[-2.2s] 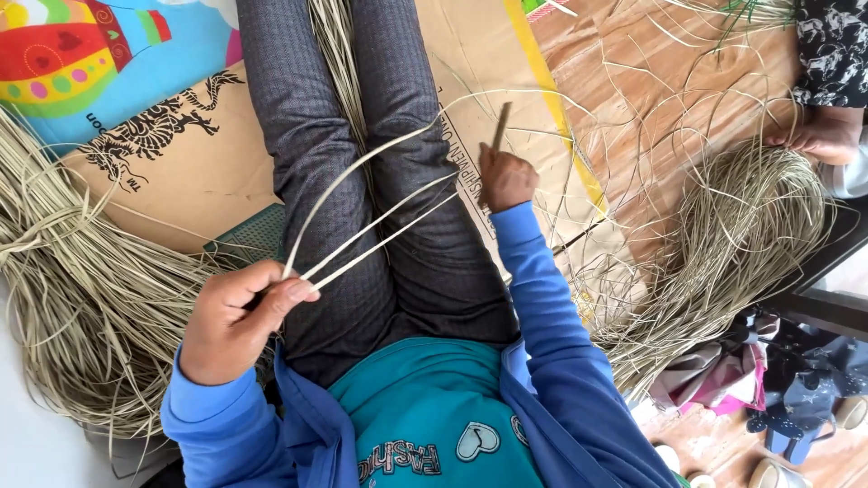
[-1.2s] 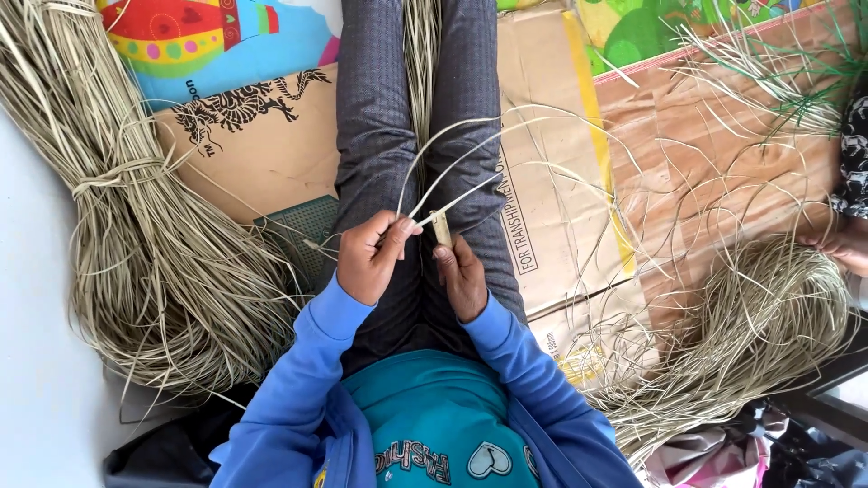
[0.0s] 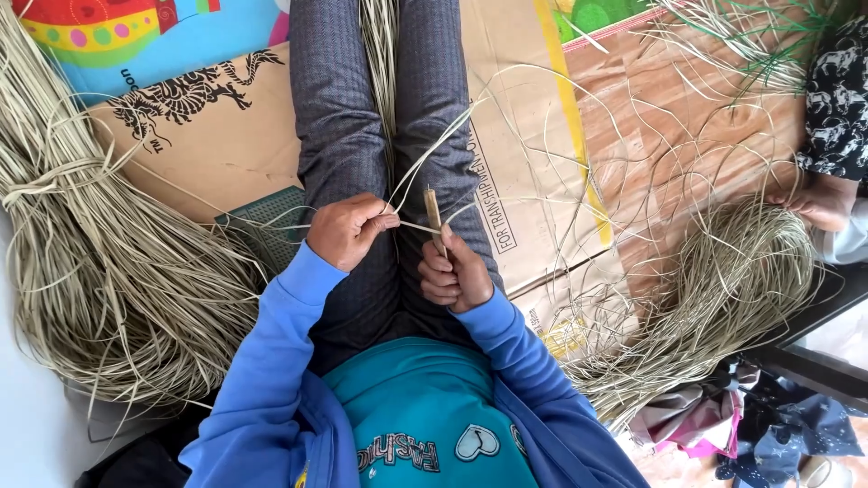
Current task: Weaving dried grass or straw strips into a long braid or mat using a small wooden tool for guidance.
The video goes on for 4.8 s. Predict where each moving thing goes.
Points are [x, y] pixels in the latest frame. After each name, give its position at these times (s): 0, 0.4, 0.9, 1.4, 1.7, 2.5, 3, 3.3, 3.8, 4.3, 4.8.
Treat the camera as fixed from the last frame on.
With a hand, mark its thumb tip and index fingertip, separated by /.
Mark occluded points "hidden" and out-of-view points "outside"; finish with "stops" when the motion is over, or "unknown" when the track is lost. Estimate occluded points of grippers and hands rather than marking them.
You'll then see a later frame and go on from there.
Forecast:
small flat wooden tool: [435, 225] [495, 228] [486, 225] [439, 224] [518, 238] [426, 228] [578, 278] [432, 220] [406, 214] [469, 220] [575, 206]
small bunch of three dried grass strips: [410, 210] [394, 198] [412, 202] [407, 206] [370, 185] [410, 220] [375, 186] [412, 222] [414, 223] [403, 218] [399, 209]
left hand: [400, 215]/[385, 228] [380, 209]/[371, 220] [404, 219]/[392, 234] [398, 218]/[385, 229] [345, 196]/[335, 206] [400, 230]/[392, 238] [359, 206]/[352, 211] [404, 226]/[389, 257] [403, 229]/[389, 247] [372, 213]/[369, 225] [368, 221]/[360, 231]
right hand: [454, 225]/[452, 270] [511, 228]/[503, 271] [481, 232]/[477, 244] [454, 227]/[451, 271] [535, 241]/[525, 285] [435, 237]/[443, 279] [581, 289]/[553, 313] [440, 237]/[441, 258] [416, 219]/[425, 264] [486, 221]/[485, 265] [593, 212]/[560, 234]

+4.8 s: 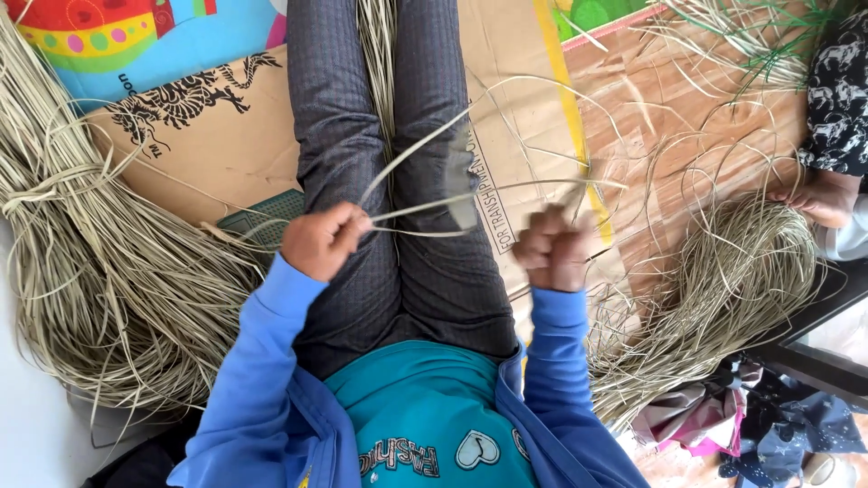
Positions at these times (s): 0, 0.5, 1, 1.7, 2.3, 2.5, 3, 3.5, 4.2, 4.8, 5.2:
small flat wooden tool: [575, 203] [411, 215] [614, 221] [443, 204] [400, 193] [406, 196] [441, 198] [521, 218] [448, 224] [571, 198] [401, 208]
small bunch of three dried grass strips: [399, 207] [422, 219] [393, 214] [402, 187] [416, 196] [417, 197] [405, 204] [411, 199] [413, 213] [383, 162] [400, 167]
left hand: [368, 220]/[360, 230] [409, 230]/[391, 249] [341, 210]/[339, 214] [387, 207]/[377, 211] [399, 226]/[392, 223] [406, 227]/[396, 228] [381, 217]/[376, 218] [368, 221]/[370, 217] [391, 225]/[387, 226] [342, 186]/[341, 184] [372, 200]/[374, 195]
right hand: [593, 209]/[561, 231] [415, 225]/[418, 263] [634, 221]/[613, 254] [443, 229]/[452, 229] [418, 206]/[418, 238] [418, 213]/[418, 242] [460, 211]/[461, 251] [534, 212]/[519, 241] [462, 238]/[464, 274] [561, 226]/[535, 263] [405, 238]/[407, 241]

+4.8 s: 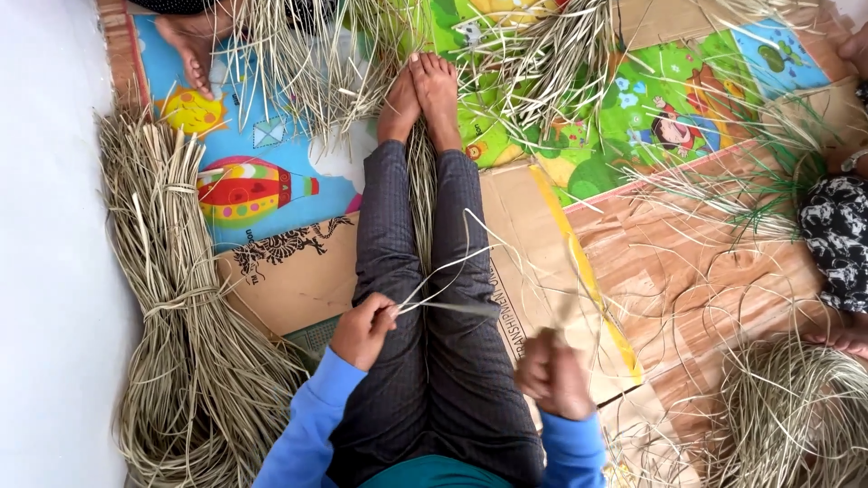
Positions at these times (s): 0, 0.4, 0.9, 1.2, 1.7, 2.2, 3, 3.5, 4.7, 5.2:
small flat wooden tool: [564, 314] [439, 337] [449, 323] [449, 322] [535, 317] [452, 322] [437, 331] [477, 332] [454, 332] [453, 325]
small bunch of three dried grass strips: [423, 297] [434, 297] [457, 327] [457, 327] [440, 319] [461, 340] [444, 345] [423, 346] [463, 344] [461, 337]
left hand: [393, 314]/[392, 313] [412, 321]/[415, 318] [441, 345]/[441, 345] [445, 348]/[445, 347] [384, 318]/[383, 317] [440, 358]/[438, 358] [428, 352]/[429, 359] [377, 342]/[377, 340] [455, 355]/[448, 355] [451, 348]/[449, 349]
right hand: [560, 337]/[545, 372] [441, 362]/[444, 367] [457, 339]/[449, 362] [460, 334]/[454, 362] [543, 335]/[543, 366] [453, 347]/[446, 353] [444, 346]/[439, 369] [488, 348]/[495, 382] [462, 350]/[452, 357] [457, 345]/[450, 354]

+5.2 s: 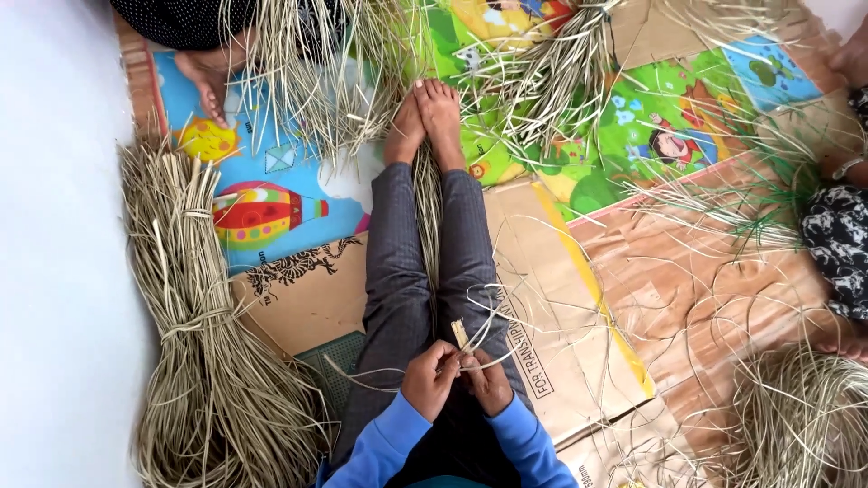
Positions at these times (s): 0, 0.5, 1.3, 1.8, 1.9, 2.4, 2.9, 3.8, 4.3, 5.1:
small flat wooden tool: [461, 338] [483, 338] [468, 354] [518, 354] [464, 341] [452, 354] [455, 353] [459, 363] [568, 342] [452, 309]
small bunch of three dried grass strips: [469, 348] [462, 360] [457, 373] [443, 371] [458, 380] [462, 368] [464, 367] [468, 379] [430, 347] [466, 324]
left hand: [460, 360]/[457, 361] [440, 365]/[437, 363] [434, 370]/[435, 372] [416, 375]/[419, 368] [438, 385]/[440, 383] [444, 373]/[442, 379] [447, 374]/[446, 370] [450, 380]/[449, 375] [368, 331]/[376, 324] [445, 327]/[448, 326]
right hand: [466, 357]/[459, 366] [494, 345]/[480, 372] [484, 364]/[485, 394] [539, 348]/[507, 384] [478, 355]/[457, 382] [454, 375]/[445, 384] [464, 368]/[455, 387] [463, 380]/[451, 388] [576, 360]/[573, 387] [452, 325]/[445, 363]

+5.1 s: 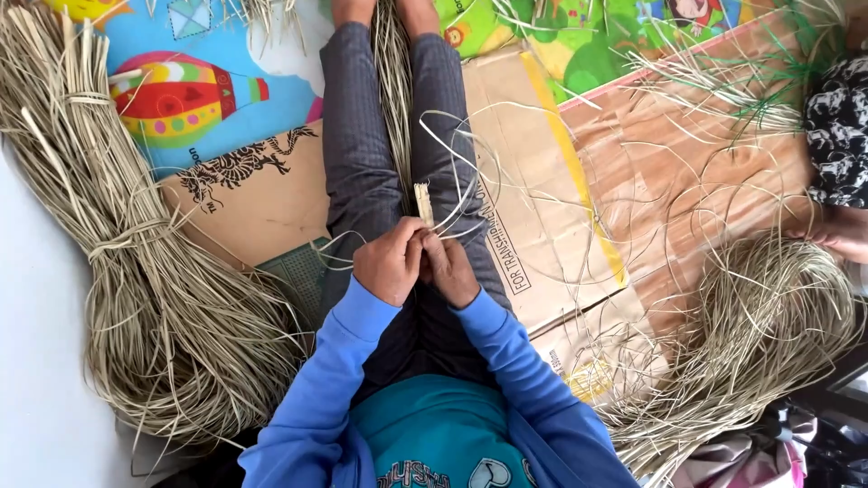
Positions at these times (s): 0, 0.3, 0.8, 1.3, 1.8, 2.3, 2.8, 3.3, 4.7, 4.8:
small flat wooden tool: [426, 210] [504, 225] [540, 205] [428, 234] [505, 218] [503, 206] [438, 232] [492, 233] [474, 224] [486, 214]
small bunch of three dried grass strips: [442, 228] [435, 245] [449, 232] [447, 238] [376, 259] [319, 243] [416, 255] [421, 252] [431, 271] [435, 271]
left hand: [419, 233]/[422, 232] [348, 220]/[362, 209] [393, 254]/[381, 251] [420, 259]/[410, 278] [236, 297]/[242, 301] unknown
right hand: [426, 228]/[419, 269] [510, 209]/[495, 244] [548, 206]/[521, 228] [441, 244]/[427, 278] [516, 214]/[501, 242] [513, 206]/[494, 236] [443, 242]/[440, 266] [503, 224]/[472, 236] [459, 236]/[471, 256] [473, 224]/[485, 247]

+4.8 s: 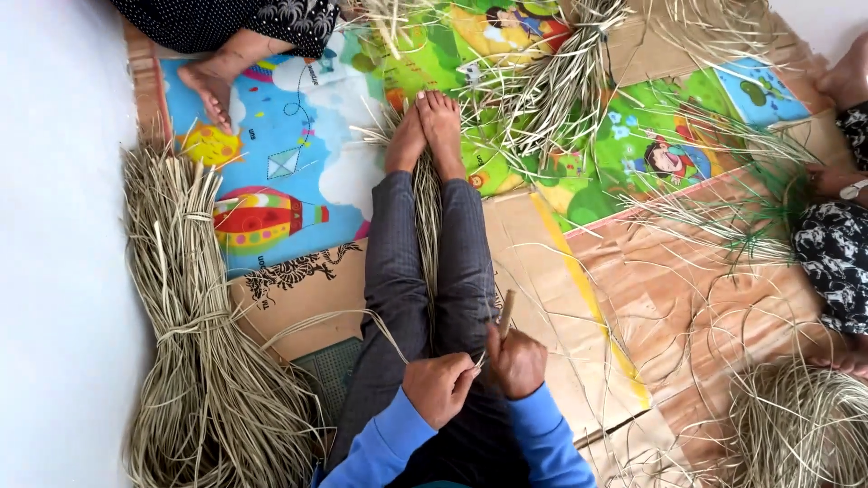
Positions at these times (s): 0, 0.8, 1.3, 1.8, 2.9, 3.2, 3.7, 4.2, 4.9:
small flat wooden tool: [505, 319] [615, 354] [496, 363] [494, 358] [591, 296] [495, 345] [547, 301] [491, 347] [560, 301]
small bunch of three dried grass strips: [458, 366] [462, 380] [465, 375] [468, 380] [443, 395] [461, 387] [449, 405] [461, 391] [426, 419]
left hand: [472, 370]/[462, 378] [465, 385]/[457, 388] [468, 388]/[460, 390] [472, 389]/[466, 391] [452, 392]/[440, 407] [472, 390]/[462, 404] [458, 398]/[450, 411] [463, 395]/[454, 408] [434, 407]/[428, 419]
right hand: [493, 326]/[505, 349] [600, 350]/[575, 346] [477, 365]/[483, 375] [481, 355]/[488, 361] [575, 300]/[584, 322] [490, 349]/[480, 351] [535, 306]/[549, 330] [481, 353]/[481, 351] [549, 303]/[559, 328]

